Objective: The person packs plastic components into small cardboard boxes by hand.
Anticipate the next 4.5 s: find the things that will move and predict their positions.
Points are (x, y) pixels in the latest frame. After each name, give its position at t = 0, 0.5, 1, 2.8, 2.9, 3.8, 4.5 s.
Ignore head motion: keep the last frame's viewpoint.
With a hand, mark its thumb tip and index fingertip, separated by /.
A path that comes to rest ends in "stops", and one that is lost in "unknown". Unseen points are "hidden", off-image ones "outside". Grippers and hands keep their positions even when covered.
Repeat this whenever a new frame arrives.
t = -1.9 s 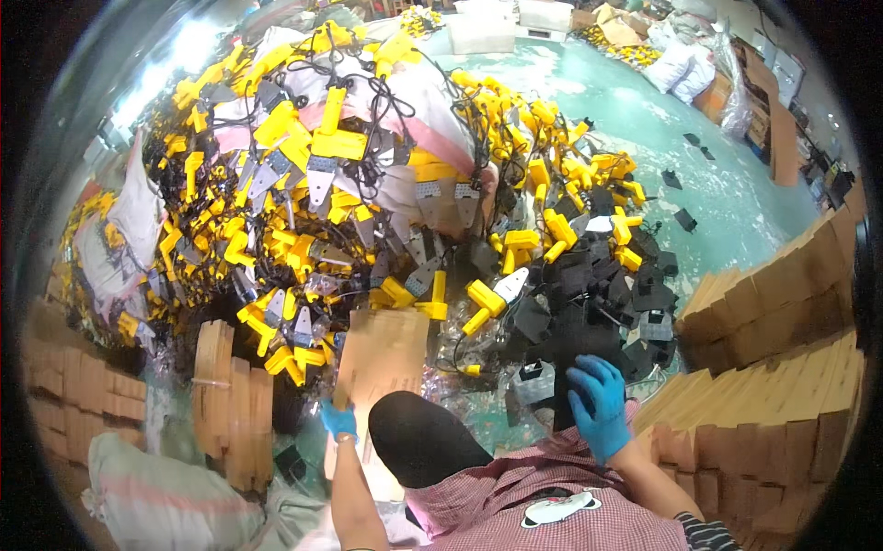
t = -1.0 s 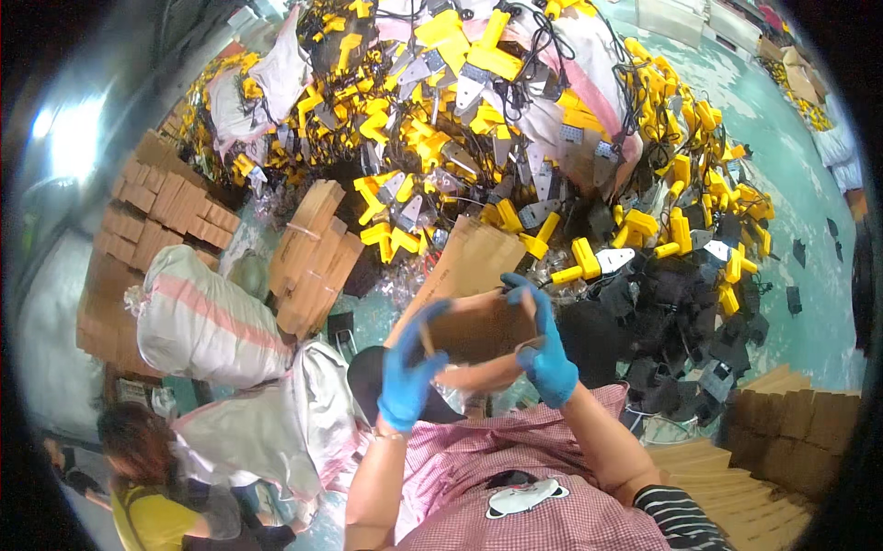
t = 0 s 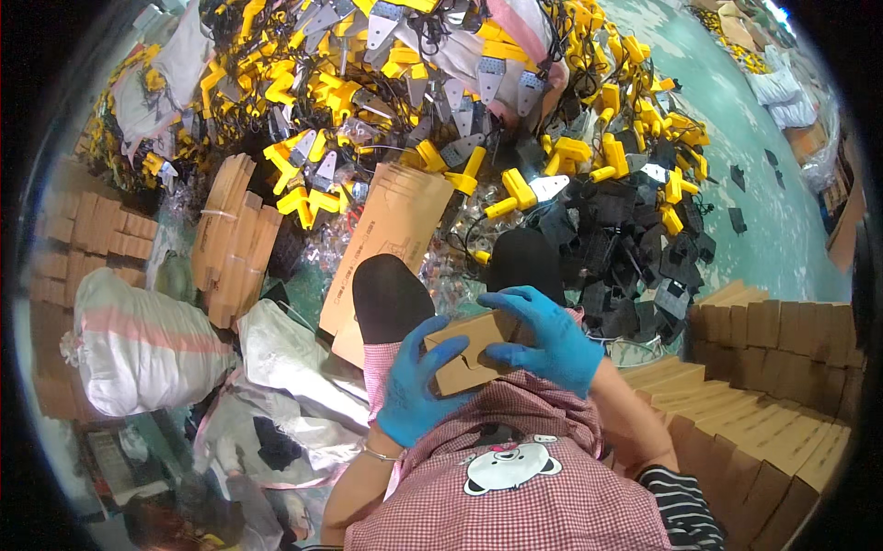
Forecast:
brown printed cardboard box: (469, 353) (450, 342) (356, 345) (461, 297) (402, 319) (376, 335) (400, 356)
yellow corded pipe welding tool: (613, 153) (613, 153) (613, 153) (613, 153) (613, 153) (585, 286) hidden
left hand: (475, 393)/(463, 339) (426, 380)/(396, 322) (195, 317)/(181, 308) (447, 359)/(418, 286) (450, 362)/(421, 296) (390, 386)/(363, 313) (485, 375)/(476, 293)
right hand: (495, 347)/(493, 302) (512, 328)/(504, 284) (527, 334)/(513, 309) (605, 200)/(599, 203) (613, 184)/(605, 183) (654, 296)/(646, 259) (538, 302)/(520, 291)

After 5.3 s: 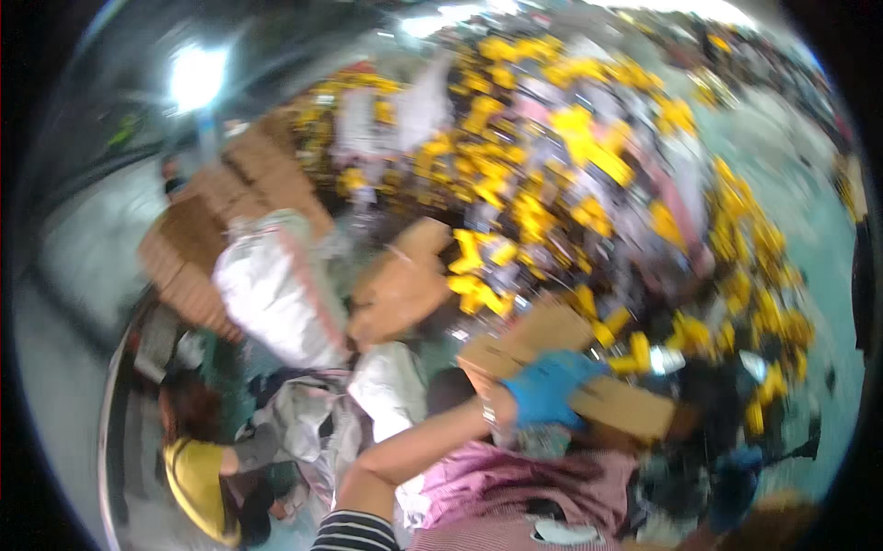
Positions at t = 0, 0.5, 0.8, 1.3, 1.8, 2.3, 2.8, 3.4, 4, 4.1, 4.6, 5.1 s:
brown printed cardboard box: (579, 393) (548, 422) (551, 405) (540, 416) (527, 423) (546, 419) (561, 426) (555, 410) (561, 418) (569, 417) (578, 436) (576, 433)
clear plastic bag of parts: hidden hidden hidden hidden (623, 395) (541, 418) hidden hidden hidden hidden hidden hidden
left hand: (572, 425)/(596, 373) (520, 459)/(528, 412) (538, 464)/(558, 444) (525, 428)/(542, 420) (504, 430)/(519, 417) (488, 412)/(501, 397) (522, 411)/(533, 401) (527, 423)/(541, 403) (534, 441)/(542, 430) (550, 420)/(561, 403) (569, 431)/(587, 413) (563, 429)/(578, 417)
right hand: (739, 461)/(740, 460) (591, 446)/(583, 425) (577, 438)/(578, 434) (623, 405)/(623, 396) (632, 400)/(629, 395) (602, 426)/(605, 399) (601, 432)/(600, 404) (572, 432)/(570, 395) (586, 446)/(575, 421) (575, 456)/(573, 440) (562, 462)/(565, 465) (560, 453)/(563, 458)

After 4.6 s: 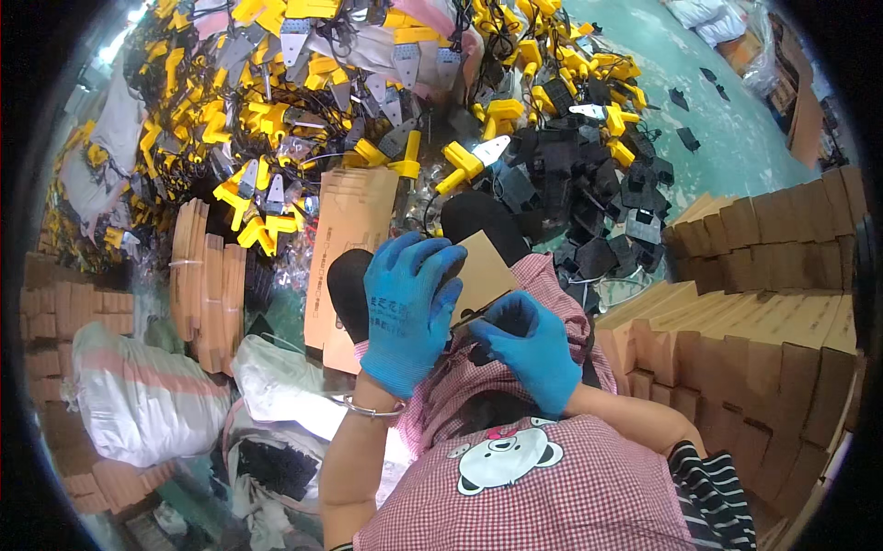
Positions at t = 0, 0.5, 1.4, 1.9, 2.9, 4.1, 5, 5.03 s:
brown printed cardboard box: (472, 282) (466, 281) (450, 266) (440, 279) (451, 246) (407, 229) (436, 229) (437, 229)
left hand: (456, 284)/(459, 251) (448, 288)/(454, 263) (454, 317)/(451, 248) (433, 318)/(425, 248) (466, 302)/(406, 249) (373, 242)/(355, 215) (426, 262)/(404, 224) (427, 262)/(406, 223)
right hand: (479, 322)/(485, 322) (468, 315)/(476, 316) (499, 293)/(475, 254) (479, 290)/(451, 236) (485, 239)/(476, 187) (448, 261)/(446, 233) (477, 280)/(453, 255) (476, 279)/(453, 254)

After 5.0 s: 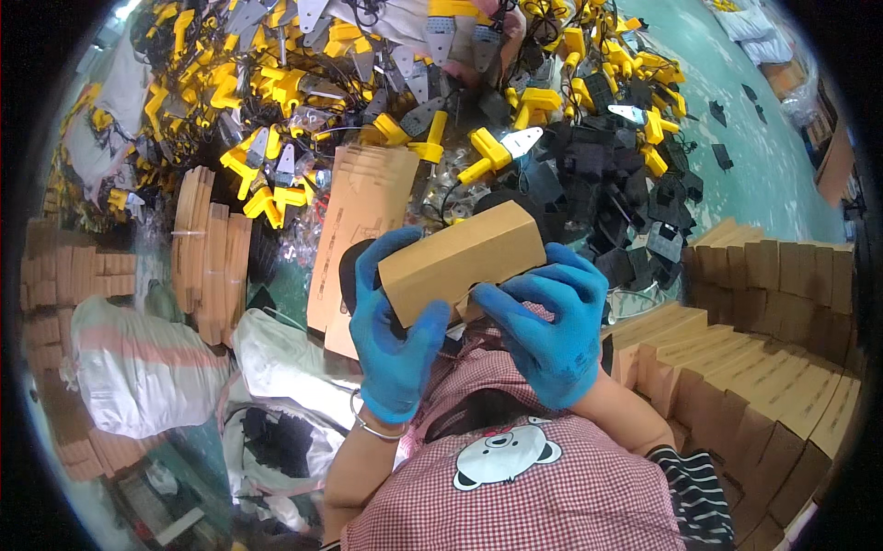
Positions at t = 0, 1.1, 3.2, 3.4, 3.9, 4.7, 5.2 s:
brown printed cardboard box: (462, 264) (438, 273) hidden hidden hidden hidden hidden
brown printed cardboard box: (362, 220) (362, 220) (362, 220) (362, 220) (358, 223) (333, 235) (336, 132)
left hand: (448, 306)/(427, 253) (452, 338)/(424, 294) (390, 216)/(359, 200) (396, 266)/(354, 234) (355, 268)/(354, 249) (374, 271)/(365, 243) (300, 192)/(253, 135)
right hand: (497, 320)/(477, 300) (501, 302)/(484, 266) (789, 462)/(819, 449) (764, 358)/(792, 326) (536, 258)/(528, 205) (514, 265)/(509, 215) (410, 112)/(395, 71)

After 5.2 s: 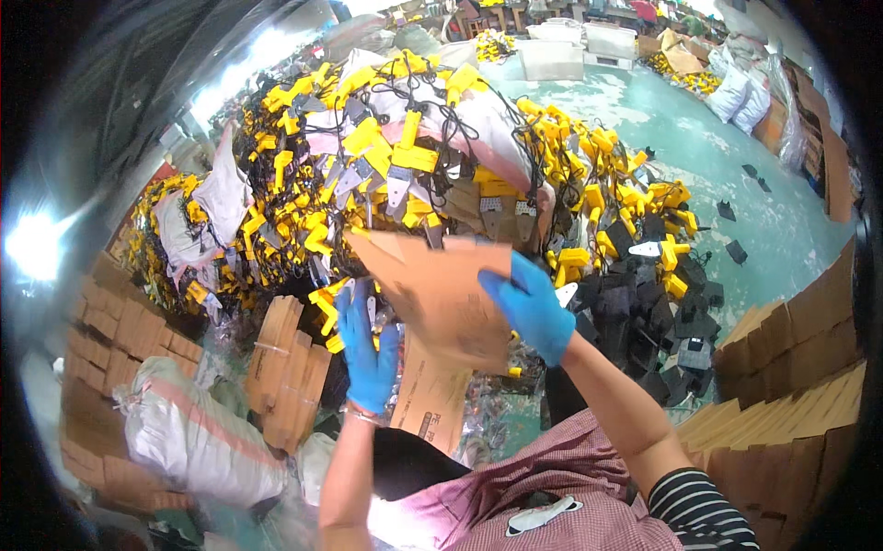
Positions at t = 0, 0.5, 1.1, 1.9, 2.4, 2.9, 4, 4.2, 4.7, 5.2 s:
brown printed cardboard box: (444, 296) (477, 371) (503, 412) (492, 424) (424, 439) (397, 496) (486, 387) (484, 390) (471, 407) (474, 410)
black square stand: hidden hidden hidden hidden hidden (615, 437) (548, 368) (544, 377) (543, 370) hidden
left hand: (402, 330)/(372, 288) (433, 364)/(418, 340) (488, 433)/(474, 395) (494, 466)/(465, 413) (262, 432)/(264, 431) (259, 415)/(258, 435) (470, 464)/(441, 402) (469, 468)/(440, 407) (465, 471)/(443, 421) (464, 487)/(436, 437)
right hand: (473, 285)/(463, 258) (492, 383)/(490, 334) (532, 419)/(522, 380) (529, 419)/(522, 388) (509, 427)/(498, 413) (617, 410)/(622, 404) (572, 389)/(561, 381) (551, 411)/(536, 395) (569, 391)/(558, 382) (550, 348)/(540, 343)

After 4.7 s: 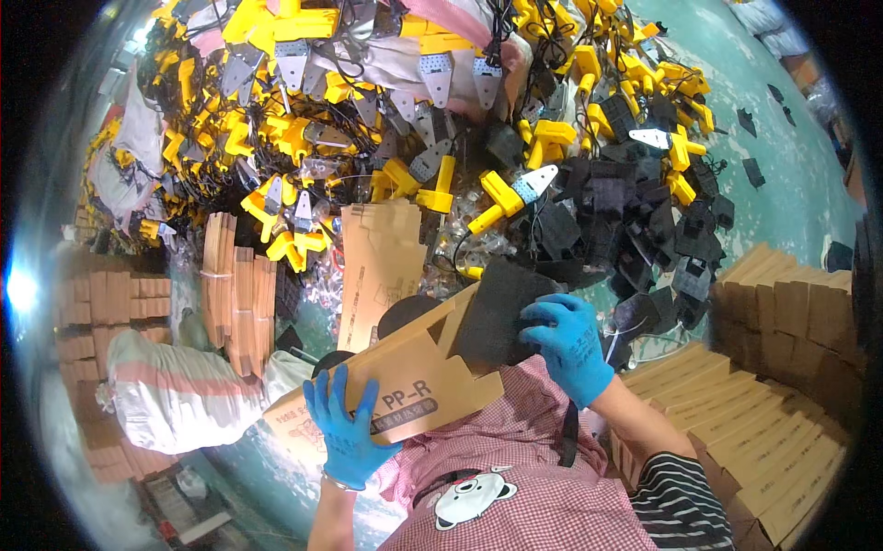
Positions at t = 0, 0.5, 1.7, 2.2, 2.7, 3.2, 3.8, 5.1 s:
brown printed cardboard box: (390, 390) (396, 391) (388, 394) (464, 390) (506, 364) (516, 318) (410, 332) (404, 352)
yellow corded pipe welding tool: hidden hidden (649, 324) (568, 344) hidden hidden hidden hidden
left hand: (406, 429)/(372, 380) (406, 446)/(367, 399) (413, 430)/(375, 385) (474, 434)/(464, 383) (485, 362)/(465, 322) (437, 384)/(420, 302) (432, 400)/(369, 342) (442, 384)/(445, 362)
right hand: (534, 346)/(520, 336) (520, 264)/(508, 254) (729, 310)/(720, 306) (618, 322)/(614, 308) (649, 352)/(637, 358) (756, 461)/(761, 421) (447, 396)/(417, 381) (625, 341)/(625, 340)

